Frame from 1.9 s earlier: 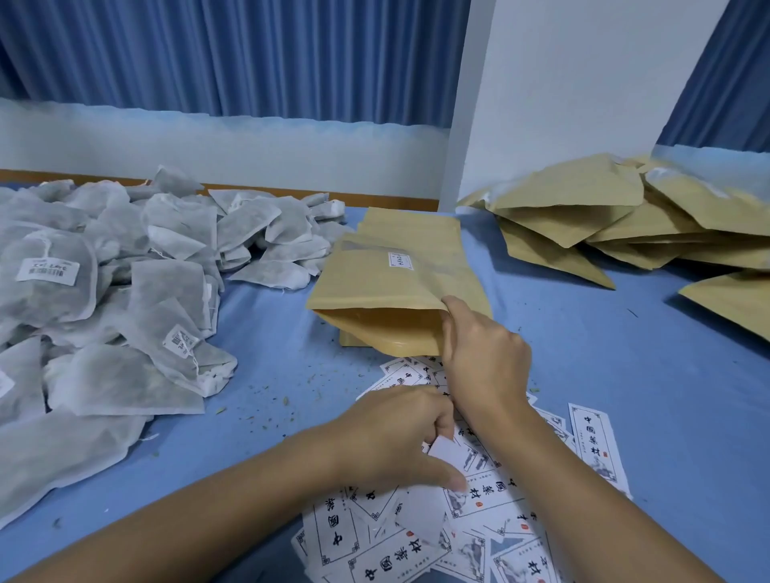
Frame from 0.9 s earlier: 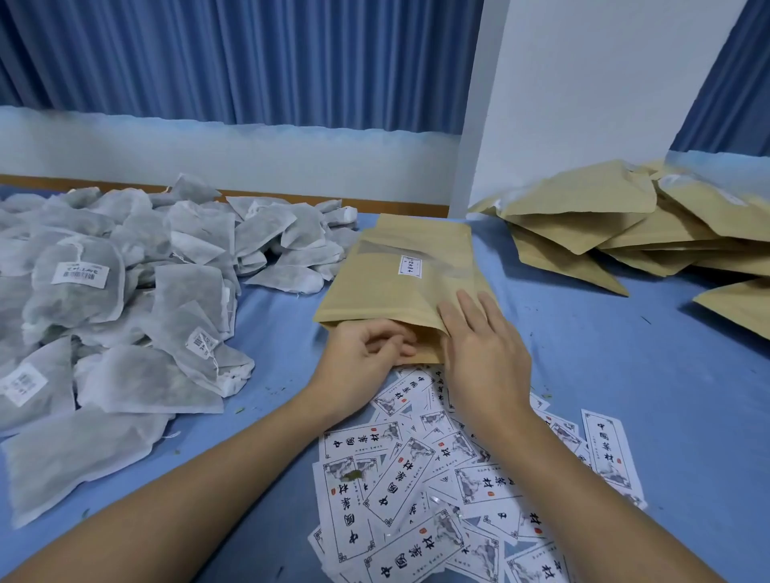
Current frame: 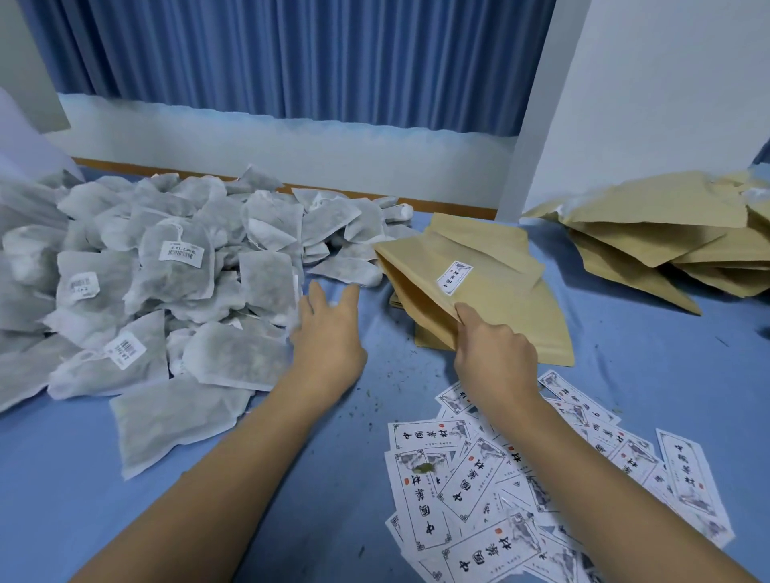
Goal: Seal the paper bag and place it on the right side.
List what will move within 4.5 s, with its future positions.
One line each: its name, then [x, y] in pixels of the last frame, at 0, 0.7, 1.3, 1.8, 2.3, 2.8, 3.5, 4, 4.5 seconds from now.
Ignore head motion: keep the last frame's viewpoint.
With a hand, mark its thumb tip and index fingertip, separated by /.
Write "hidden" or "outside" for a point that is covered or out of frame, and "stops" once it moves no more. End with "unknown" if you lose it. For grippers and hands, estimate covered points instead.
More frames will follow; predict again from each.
kraft paper bag with white label: [448, 286] [453, 281] [411, 252] [455, 259] [475, 264] [468, 265] [472, 256] [450, 257] [489, 263]
white herb sachet: [294, 327] [442, 312] hidden hidden hidden hidden hidden hidden hidden
white herb sachet: [346, 270] [346, 270] [346, 270] [346, 270] [365, 276] [380, 283] [459, 304] hidden hidden
left hand: [338, 346]/[352, 298] [431, 344]/[447, 323] [452, 301]/[449, 295] [447, 280]/[441, 298] [383, 287]/[356, 273] [367, 290]/[365, 293] [449, 318]/[457, 315] [491, 297]/[498, 305] [375, 219]/[385, 224]
right hand: [472, 332]/[463, 313] [479, 335]/[469, 317] [477, 323]/[469, 285] [516, 326]/[504, 277] [529, 327]/[508, 281] [515, 337]/[495, 291] [504, 321]/[497, 288] [511, 331]/[499, 278] [533, 315]/[524, 254]

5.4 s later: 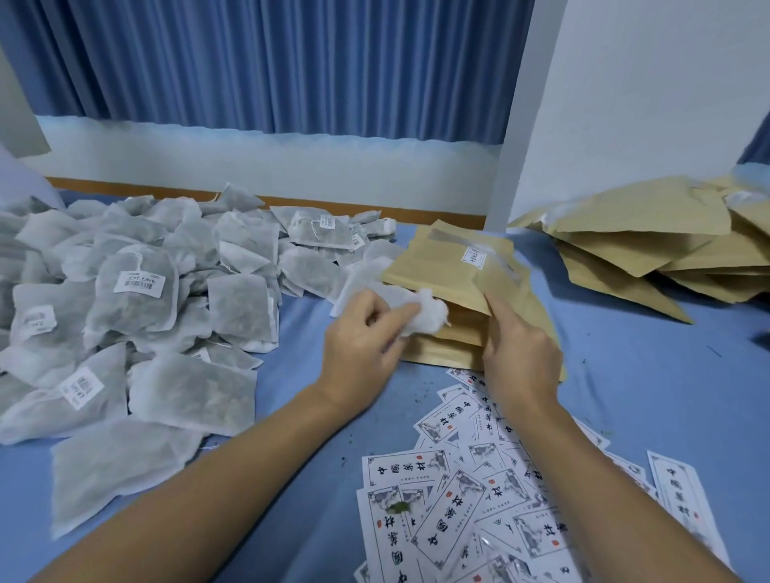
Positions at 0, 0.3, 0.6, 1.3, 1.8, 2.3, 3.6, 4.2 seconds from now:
kraft paper bag with white label: [457, 274] [449, 275] [421, 275] [444, 279] [449, 284] [455, 277] [444, 277] [436, 279]
white herb sachet: [359, 282] [359, 282] [359, 282] [359, 282] [363, 292] [463, 331] hidden hidden
white herb sachet: [313, 272] [313, 272] [313, 272] [313, 272] [313, 272] [313, 272] [313, 272] [339, 284]
left hand: [397, 326]/[409, 302] [421, 350]/[437, 335] [466, 304]/[464, 313] [422, 294]/[407, 330] [354, 315]/[357, 299] [450, 353]/[447, 356] [465, 315]/[468, 323] [355, 304]/[336, 277]
right hand: [499, 324]/[485, 287] [490, 324]/[474, 289] [483, 327]/[471, 290] [512, 340]/[493, 289] [507, 360]/[488, 308] [502, 329]/[489, 292] [509, 322]/[507, 275] [502, 317]/[491, 292]

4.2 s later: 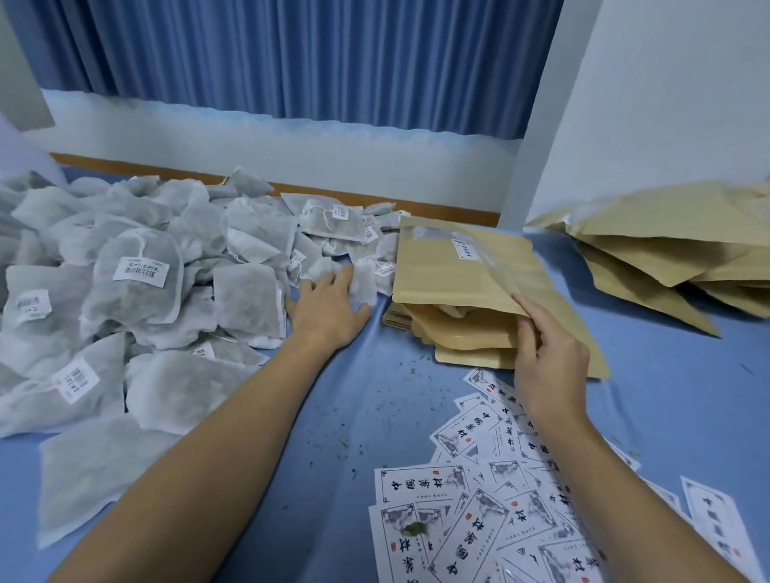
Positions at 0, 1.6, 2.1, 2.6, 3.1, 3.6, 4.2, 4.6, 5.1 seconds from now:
kraft paper bag with white label: [457, 279] [441, 283] [468, 272] [453, 312] [480, 314] [452, 318] [448, 319] [471, 318] [482, 326]
left hand: [367, 301]/[349, 271] [481, 308]/[479, 301] [471, 323]/[466, 345] [419, 328]/[441, 336] [482, 345]/[494, 357] [496, 372]/[491, 368] [504, 372]/[499, 379] [495, 372]/[491, 371] [513, 379]/[503, 410]
right hand: [527, 324]/[516, 296] [516, 323]/[505, 293] [550, 297]/[526, 262] [534, 375]/[527, 344] [560, 375]/[547, 356] [538, 378]/[528, 381] [533, 372]/[522, 375] [537, 374]/[530, 374] [522, 379]/[516, 385]

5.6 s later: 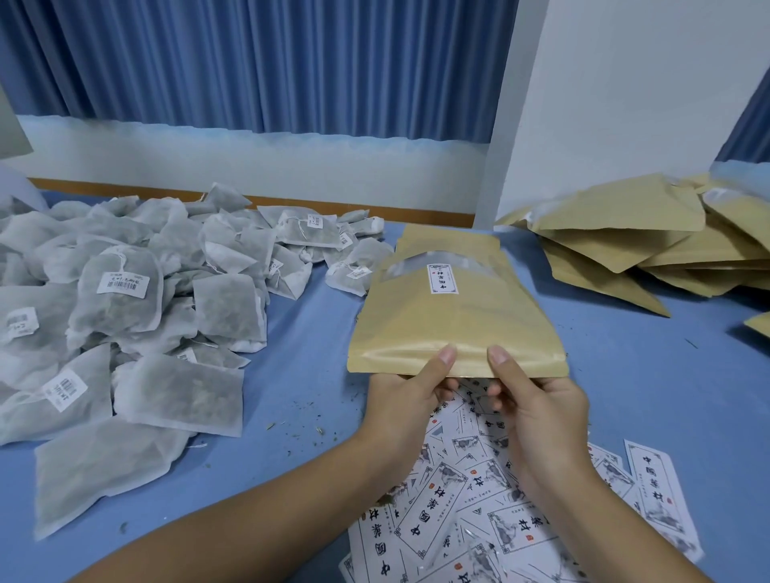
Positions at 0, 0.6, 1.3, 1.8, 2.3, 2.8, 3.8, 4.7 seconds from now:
kraft paper bag with white label: [455, 313] [461, 318] [487, 317] [502, 323] [492, 322] [468, 322] [456, 318] [634, 233]
left hand: [456, 353]/[455, 359] [459, 358]/[451, 363] [451, 350]/[454, 367] [450, 360]/[456, 367] [452, 357]/[446, 360] [452, 361]/[447, 365] [404, 337]/[445, 372] [580, 282]/[590, 260]
right hand: [492, 351]/[490, 356] [476, 360]/[477, 358] [475, 358]/[476, 357] [466, 363]/[463, 365] [470, 358]/[471, 352] [464, 363]/[466, 354] [516, 342]/[485, 356] [642, 291]/[652, 268]

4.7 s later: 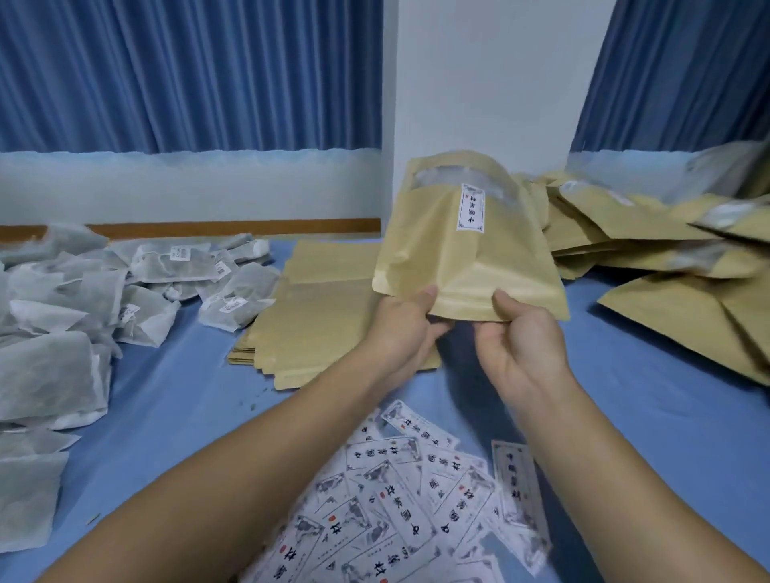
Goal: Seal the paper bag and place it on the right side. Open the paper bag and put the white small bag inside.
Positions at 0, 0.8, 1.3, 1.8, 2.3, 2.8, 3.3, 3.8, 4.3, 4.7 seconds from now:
kraft paper bag with white label: [469, 238] [576, 215] stops
plain kraft paper bag: [331, 319] [339, 315] [323, 326] [316, 329] [314, 335] [313, 338] [307, 340] [303, 336] [301, 342] [296, 349]
left hand: [436, 290]/[443, 267] [371, 388]/[352, 338] [315, 378]/[313, 358] [290, 380]/[293, 369] [273, 389]/[290, 385] [295, 417]/[297, 388] [284, 409]/[293, 410] [287, 410]/[288, 420] [280, 444]/[302, 438] [302, 427]/[301, 427]
right hand: [491, 292]/[498, 267] [365, 342]/[346, 341] [333, 378]/[336, 361] [326, 388]/[334, 374] [330, 388]/[326, 402] [338, 389]/[329, 393] [327, 397]/[324, 406] [330, 387]/[323, 400] [333, 399]/[329, 400] [352, 384]/[321, 354]

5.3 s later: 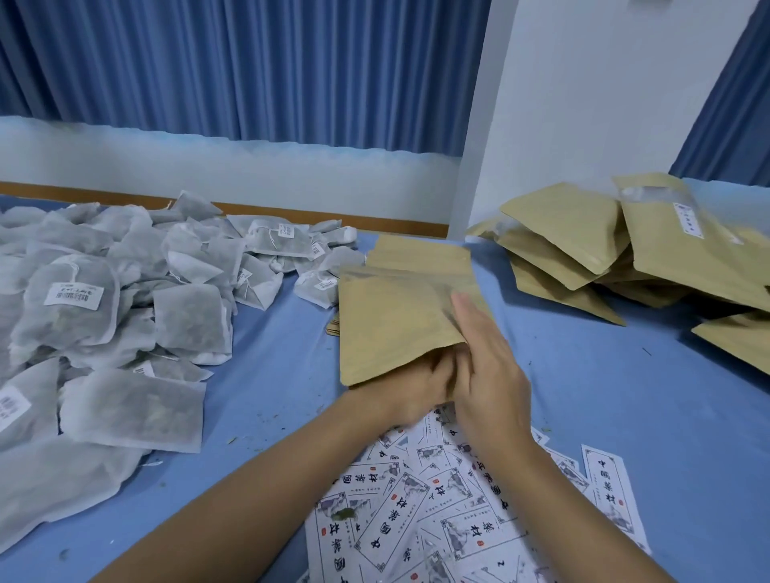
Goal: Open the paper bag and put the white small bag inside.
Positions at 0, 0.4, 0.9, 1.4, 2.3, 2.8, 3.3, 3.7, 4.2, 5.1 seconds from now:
plain kraft paper bag: [407, 319] [407, 312] [404, 312] [407, 318] [405, 318] [391, 322] [405, 299] [412, 285] [411, 295] [397, 298]
white printed card: hidden hidden [425, 430] [416, 429] [381, 356] hidden hidden hidden hidden hidden
white herb sachet: [192, 321] [192, 321] [192, 321] [192, 321] [192, 321] [192, 321] [192, 321] [192, 321] [194, 323] [379, 354]
left hand: [456, 362]/[461, 337] [441, 428]/[443, 414] [460, 455]/[430, 416] [428, 414]/[399, 424] [363, 360]/[361, 350] [409, 365]/[428, 348] [432, 315]/[421, 305] [341, 281]/[349, 271] [267, 341]/[282, 291] [362, 365]/[373, 339]
right hand: [467, 346]/[455, 293] [467, 350]/[457, 306] [458, 356]/[445, 316] [456, 356]/[445, 316] [446, 362]/[433, 318] [438, 366]/[423, 320] [446, 352]/[437, 309] [439, 306]/[432, 292] [433, 321]/[432, 322] [427, 326]/[425, 334]

